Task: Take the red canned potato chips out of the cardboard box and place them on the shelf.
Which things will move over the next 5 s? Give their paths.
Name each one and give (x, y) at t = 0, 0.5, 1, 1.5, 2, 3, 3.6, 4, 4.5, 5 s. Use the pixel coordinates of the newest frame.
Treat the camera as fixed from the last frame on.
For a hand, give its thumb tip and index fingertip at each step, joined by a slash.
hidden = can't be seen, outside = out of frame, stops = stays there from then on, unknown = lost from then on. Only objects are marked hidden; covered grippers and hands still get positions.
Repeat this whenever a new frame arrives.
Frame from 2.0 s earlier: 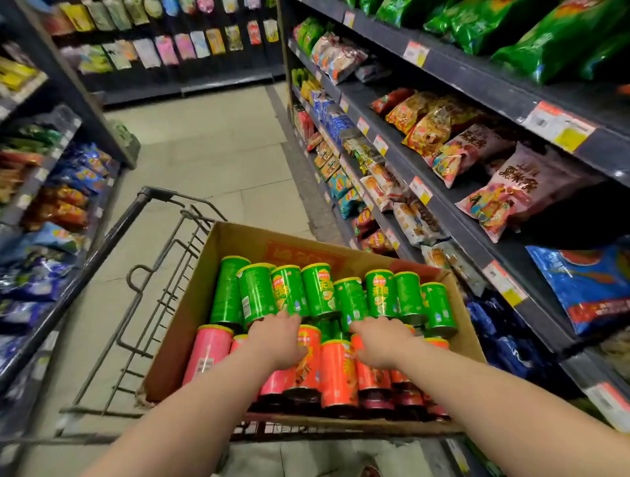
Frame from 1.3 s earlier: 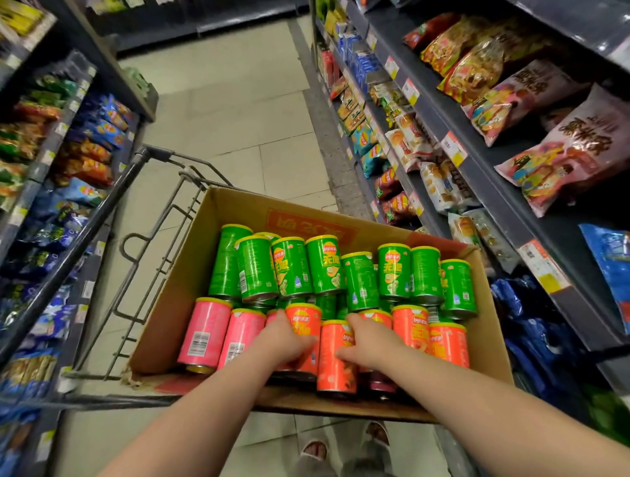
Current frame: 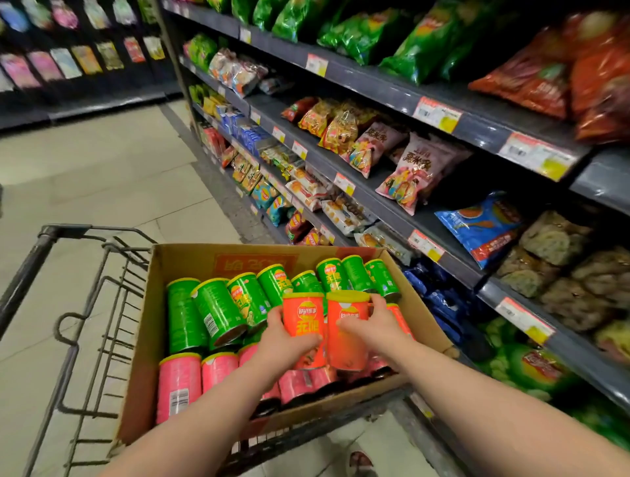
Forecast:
red chip can: (348, 330) (427, 318) (589, 290) outside outside outside outside stops
red chip can: (304, 329) (372, 298) (520, 268) outside outside outside outside outside outside outside
left hand: (326, 337)/(286, 306) (394, 313)/(356, 267) (556, 289)/(500, 229) outside outside outside outside outside outside outside
right hand: (335, 322)/(360, 295) (416, 303)/(447, 283) (587, 269)/(628, 246) outside outside outside outside outside outside outside

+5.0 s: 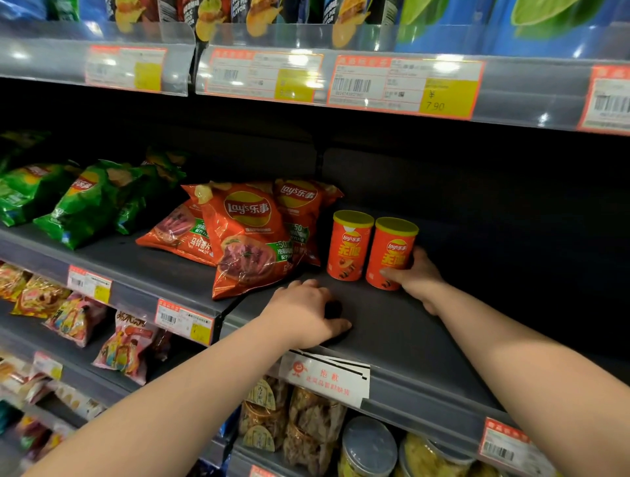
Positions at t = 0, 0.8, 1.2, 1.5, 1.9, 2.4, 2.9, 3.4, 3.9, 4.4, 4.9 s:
left hand: (350, 319)/(336, 292) (337, 308)/(320, 296) (305, 344)/(286, 336) (243, 431)/(226, 411) outside outside outside outside outside outside outside
right hand: (377, 269)/(401, 246) (366, 303)/(376, 280) (304, 345)/(302, 323) (238, 442)/(232, 415) outside outside outside outside outside outside outside

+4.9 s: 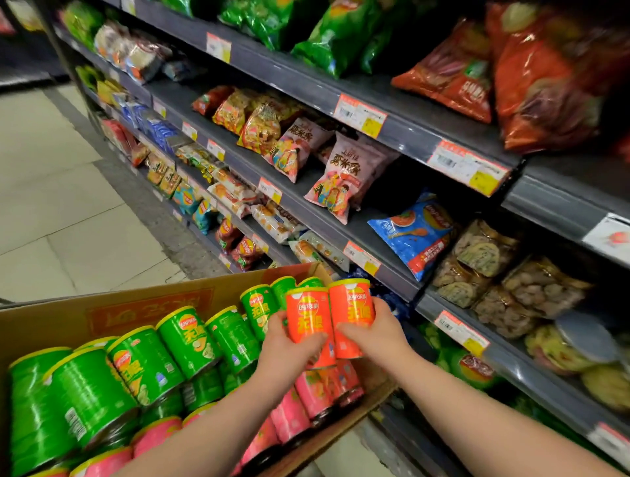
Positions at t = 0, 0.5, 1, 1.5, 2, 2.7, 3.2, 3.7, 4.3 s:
red chip can: (352, 317) (474, 252) outside outside outside outside stops
red chip can: (310, 327) (411, 254) (563, 175) (591, 151) (629, 141) outside outside outside outside
left hand: (329, 334)/(298, 312) (445, 267)/(401, 230) outside/(565, 145) outside/(604, 112) outside outside outside/(613, 212) outside/(609, 216) (609, 256)/(599, 212)
right hand: (336, 326)/(356, 303) (457, 259)/(494, 231) outside outside outside outside outside outside outside

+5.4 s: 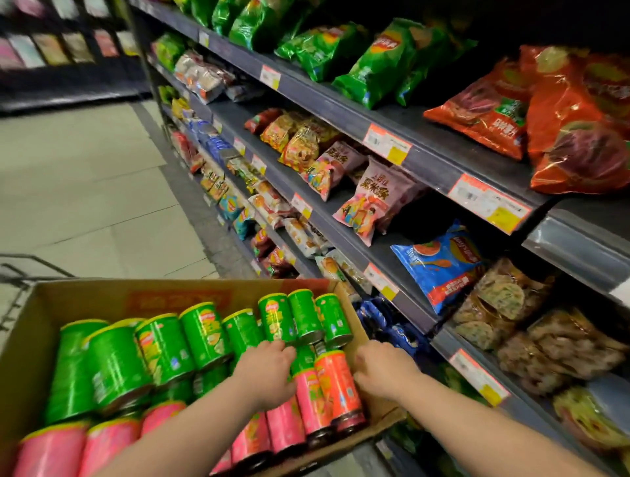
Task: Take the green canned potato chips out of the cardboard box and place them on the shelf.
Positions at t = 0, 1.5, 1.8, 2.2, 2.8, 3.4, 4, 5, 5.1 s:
red chip can: (338, 386) (343, 381) (343, 380) (352, 379) (423, 330) outside outside outside outside
green chip can: (244, 332) (251, 340) (276, 354) (285, 375) (362, 325) (555, 283) outside outside outside
left hand: (297, 379)/(291, 351) (270, 355)/(256, 318) (280, 370)/(280, 343) (297, 376)/(289, 343) (375, 313)/(363, 282) (560, 266)/(548, 216) outside/(628, 205) outside outside
right hand: (356, 368)/(358, 358) (331, 399)/(346, 363) (329, 400)/(345, 359) (334, 391)/(360, 349) (402, 337)/(436, 299) outside outside outside outside

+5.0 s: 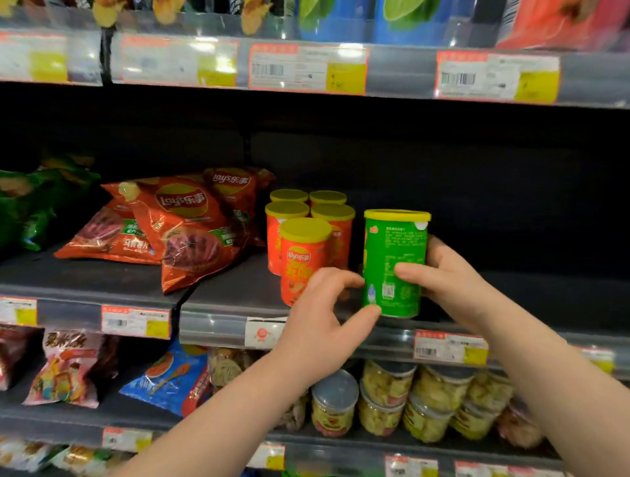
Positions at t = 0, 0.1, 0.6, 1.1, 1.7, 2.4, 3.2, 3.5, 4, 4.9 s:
green chip can: (395, 263) (399, 250) (377, 238) (378, 232) (373, 228) (370, 223) stops
left hand: (379, 308)/(372, 285) (390, 323)/(380, 304) (385, 354)/(378, 318) (386, 355)/(381, 316) (388, 356)/(382, 319) (388, 351)/(383, 319) (386, 350)/(378, 317) (378, 357)/(369, 310) outside/(292, 433) outside
right hand: (394, 273)/(387, 240) (393, 259)/(393, 228) (367, 250)/(394, 215) (372, 249)/(387, 215) (366, 247)/(378, 215) (365, 246)/(375, 222) (377, 254)/(382, 239) (380, 279)/(384, 270) (363, 385)/(358, 356) outside

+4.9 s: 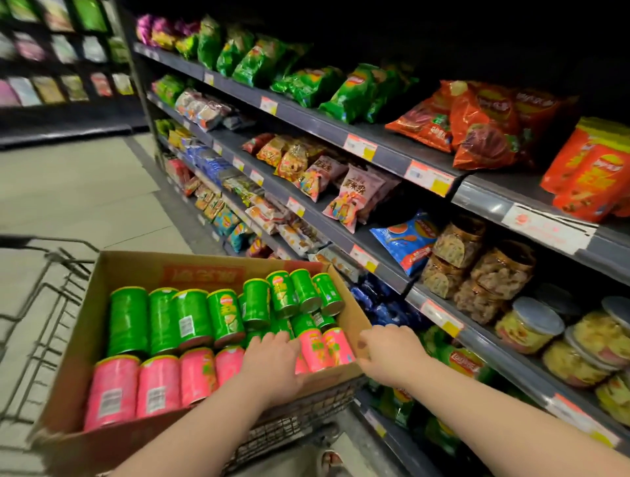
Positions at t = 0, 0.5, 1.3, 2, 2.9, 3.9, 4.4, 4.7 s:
green chip can: (225, 316) (225, 316) (226, 318) (242, 317) (357, 324) outside outside outside
green chip can: (193, 318) (193, 318) (191, 319) (206, 319) (315, 314) (596, 237) outside outside
left hand: (306, 371)/(299, 342) (246, 336)/(233, 314) (211, 325)/(165, 328) (222, 325)/(191, 331) (334, 327)/(308, 321) (629, 260)/(588, 247) outside/(623, 233) outside
right hand: (357, 351)/(359, 342) (294, 318)/(294, 311) (221, 324)/(237, 302) (232, 324)/(252, 299) (346, 331)/(371, 303) outside outside outside

